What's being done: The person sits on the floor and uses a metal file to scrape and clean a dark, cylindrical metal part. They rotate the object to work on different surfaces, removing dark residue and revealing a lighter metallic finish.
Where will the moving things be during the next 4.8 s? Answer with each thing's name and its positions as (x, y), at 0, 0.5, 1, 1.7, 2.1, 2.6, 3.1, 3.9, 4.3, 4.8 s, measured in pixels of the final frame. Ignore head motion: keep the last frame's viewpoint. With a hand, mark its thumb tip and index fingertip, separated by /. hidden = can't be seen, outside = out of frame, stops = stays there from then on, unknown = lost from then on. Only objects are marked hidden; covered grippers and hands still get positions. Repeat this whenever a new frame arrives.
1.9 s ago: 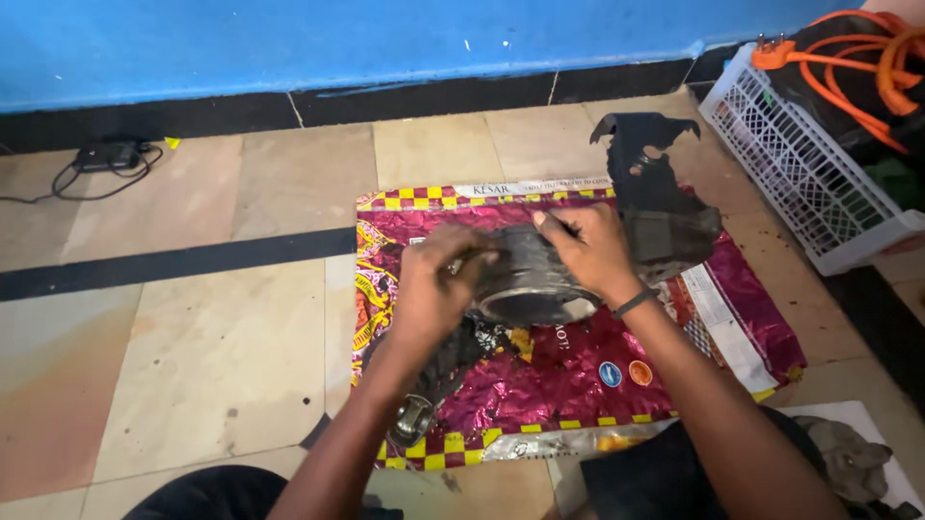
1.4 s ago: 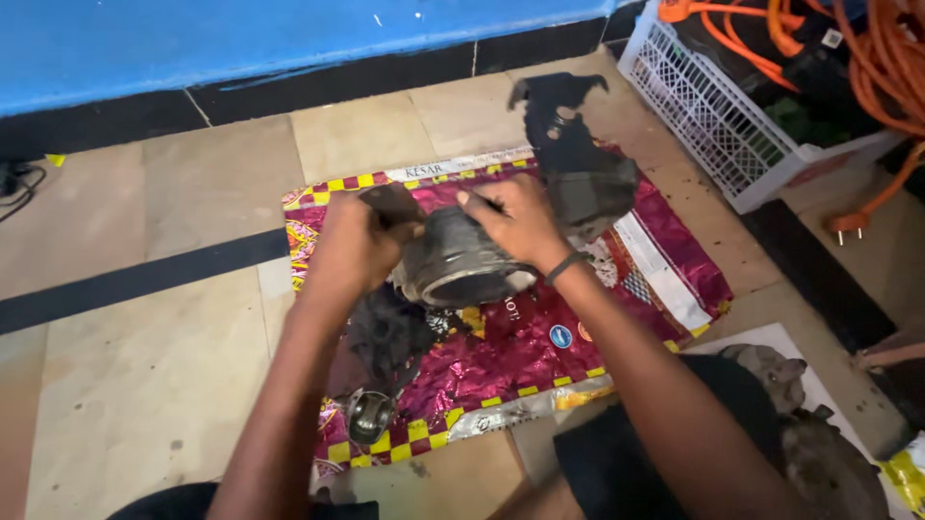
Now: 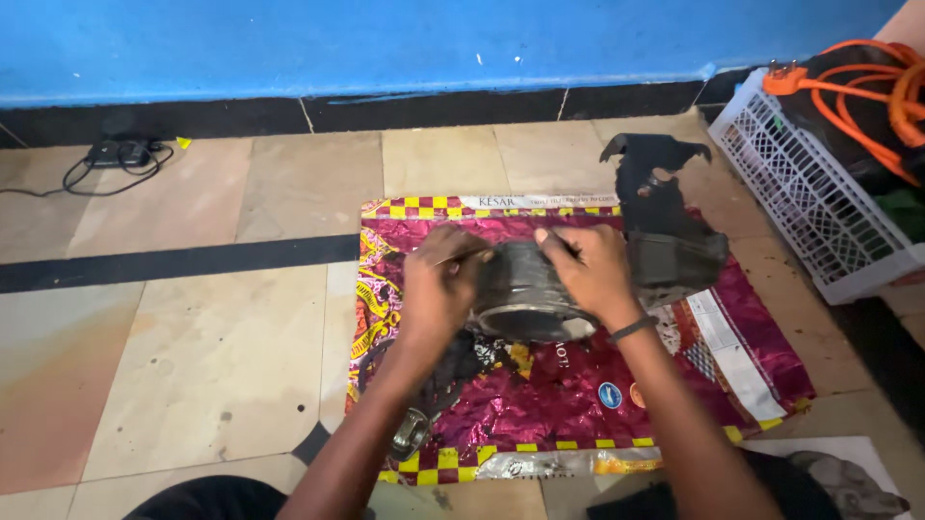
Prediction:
dark cylindrical metal housing with bracket: (578, 272) (580, 274) (569, 271) (583, 271) (635, 214) (613, 278) (621, 250) (632, 243) (626, 240) (646, 282)
flat metal file with end hole: (457, 260) (454, 273) (412, 266) (385, 264) (372, 252) (423, 257) (506, 236) (636, 121) (589, 123) (504, 277)
left hand: (484, 252)/(484, 244) (468, 266)/(464, 259) (446, 263)/(439, 266) (430, 261)/(422, 260) (418, 239)/(411, 238) (490, 257)/(483, 251) (574, 245)/(560, 231) (669, 168)/(648, 165) (648, 156)/(640, 156) (558, 279)/(550, 275)
right hand: (539, 234)/(547, 249) (541, 231)/(548, 243) (544, 235)/(556, 253) (571, 217)/(594, 243) (773, 164)/(731, 169) (732, 276)/(707, 267) (706, 214)/(683, 237) (704, 182)/(680, 211) (711, 187)/(687, 212) (654, 282)/(656, 292)

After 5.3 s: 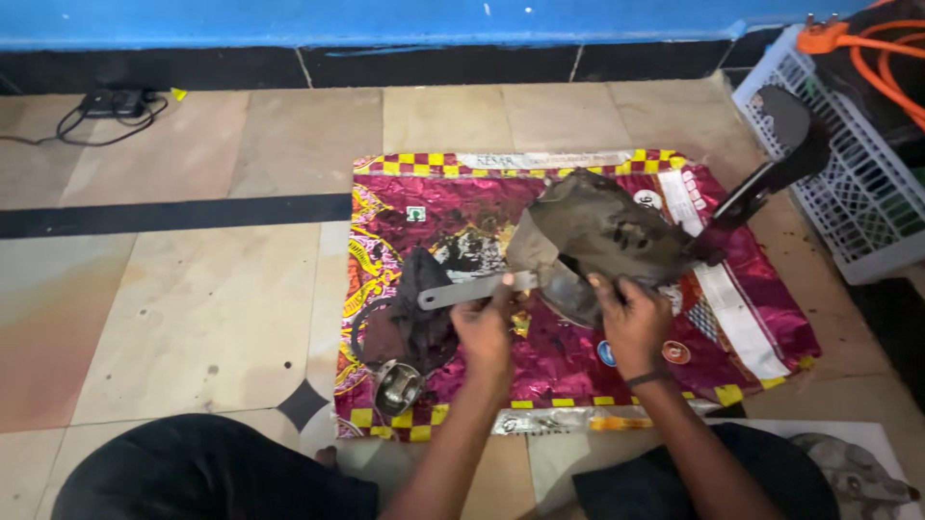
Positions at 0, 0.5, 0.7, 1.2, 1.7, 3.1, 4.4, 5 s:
flat metal file with end hole: (474, 290) (479, 289) (482, 281) (515, 286) (521, 288) (511, 285) (541, 279) (493, 263)
left hand: (509, 279)/(507, 279) (511, 280)/(513, 283) (513, 277)/(509, 278) (529, 275)/(527, 271) (528, 273)/(528, 266) (539, 264)/(538, 259) (581, 290)/(576, 286) (528, 256)/(526, 254)
right hand: (594, 276)/(618, 300) (586, 276)/(599, 293) (583, 276)/(595, 291) (583, 275)/(588, 280) (581, 268)/(588, 285) (596, 263)/(599, 289) (642, 265)/(646, 308) (651, 266)/(648, 310)

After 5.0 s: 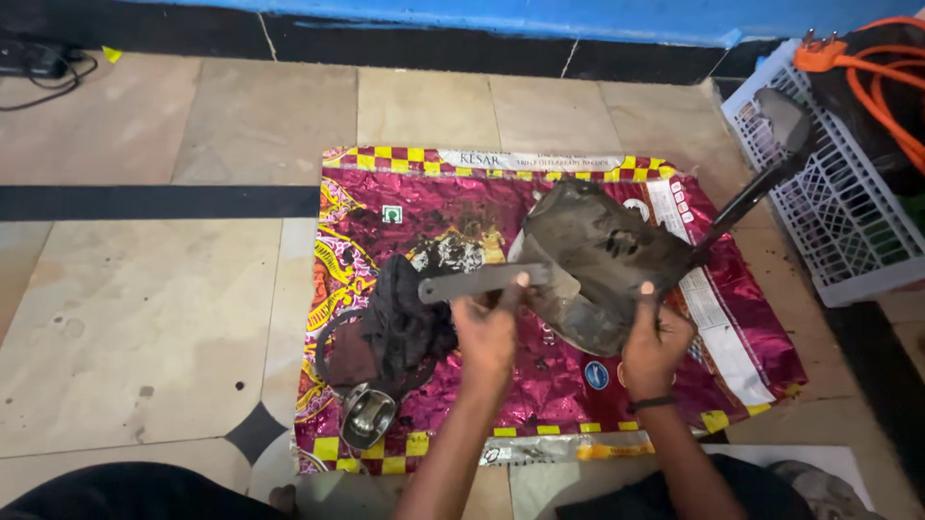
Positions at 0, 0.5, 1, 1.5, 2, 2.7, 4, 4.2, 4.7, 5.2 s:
dark cylindrical metal housing with bracket: (604, 260) (597, 269) (613, 264) (616, 265) (626, 267) (614, 264) (610, 265) (612, 260) stops
flat metal file with end hole: (483, 282) (487, 284) (513, 284) (500, 266) (496, 266) (510, 283) (507, 314) (505, 310) (498, 296) (507, 305)
left hand: (522, 276)/(519, 273) (528, 283)/(524, 281) (555, 293)/(553, 292) (545, 286)/(543, 282) (547, 281)/(545, 279) (548, 293)/(548, 294) (531, 295)/(531, 296) (545, 309)/(547, 305) (545, 300)/(549, 298) (546, 292)/(545, 294)
right hand: (648, 290)/(642, 336) (658, 289)/(657, 333) (668, 289)/(673, 336) (655, 293)/(658, 313) (587, 332)/(592, 308) (592, 342)/(588, 316) (594, 344)/(590, 314) (592, 340)/(589, 314) (593, 335)/(588, 307) (588, 332)/(590, 299)

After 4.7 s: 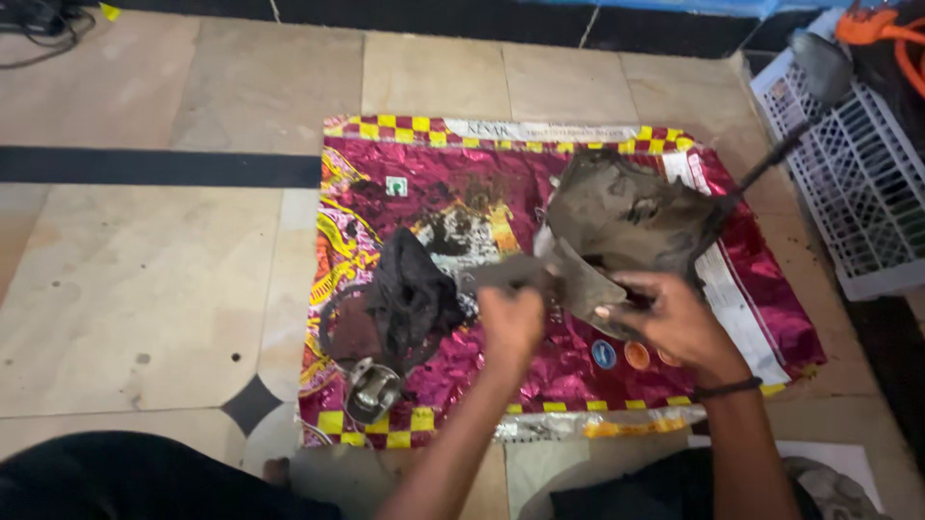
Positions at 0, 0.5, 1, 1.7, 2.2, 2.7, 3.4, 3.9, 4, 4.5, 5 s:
flat metal file with end hole: (506, 273) (516, 282) (527, 277) (523, 277) (536, 280) (524, 300) (503, 291) (499, 264) (492, 271) (517, 287) (533, 290)
left hand: (556, 278)/(560, 276) (557, 270)/(556, 272) (560, 264)/(556, 266) (555, 259)/(552, 259) (566, 269)/(559, 267) (560, 281)/(560, 280) (548, 280)/(532, 271) (545, 264)/(537, 258) (543, 258)/(540, 255) (563, 277)/(558, 272) (582, 286)/(580, 280)

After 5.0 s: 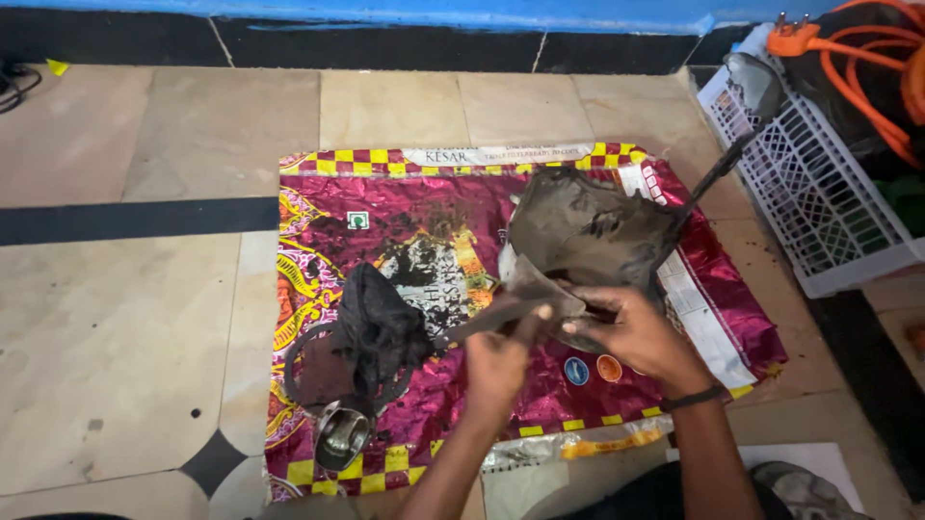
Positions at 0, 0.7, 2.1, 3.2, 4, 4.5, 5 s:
flat metal file with end hole: (494, 316) (501, 331) (538, 342) (555, 356) (489, 320) (469, 321) (473, 317)
left hand: (542, 309)/(540, 303) (547, 319)/(546, 320) (544, 335)/(556, 311) (551, 345)/(562, 317) (519, 309)/(518, 312) (510, 310)/(509, 300) (508, 310)/(505, 298)
right hand: (566, 331)/(558, 299) (568, 333)/(555, 308) (570, 331)/(555, 305) (580, 325)/(555, 295) (561, 317)/(550, 294) (553, 318)/(545, 305) (571, 305)/(559, 296)

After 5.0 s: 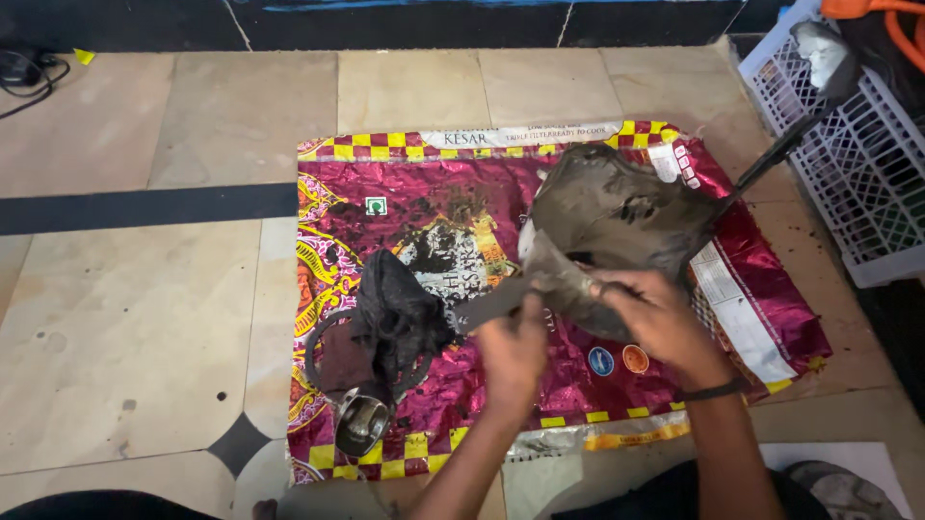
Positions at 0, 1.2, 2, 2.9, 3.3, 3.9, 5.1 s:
flat metal file with end hole: (494, 303) (474, 282) (499, 275) (494, 270) (552, 312) (539, 341) (541, 295)
left hand: (531, 297)/(528, 284) (522, 279)/(528, 275) (527, 269)/(532, 264) (524, 262)/(529, 263) (558, 290)/(563, 281) (572, 308)/(577, 297) (563, 297)/(567, 283)

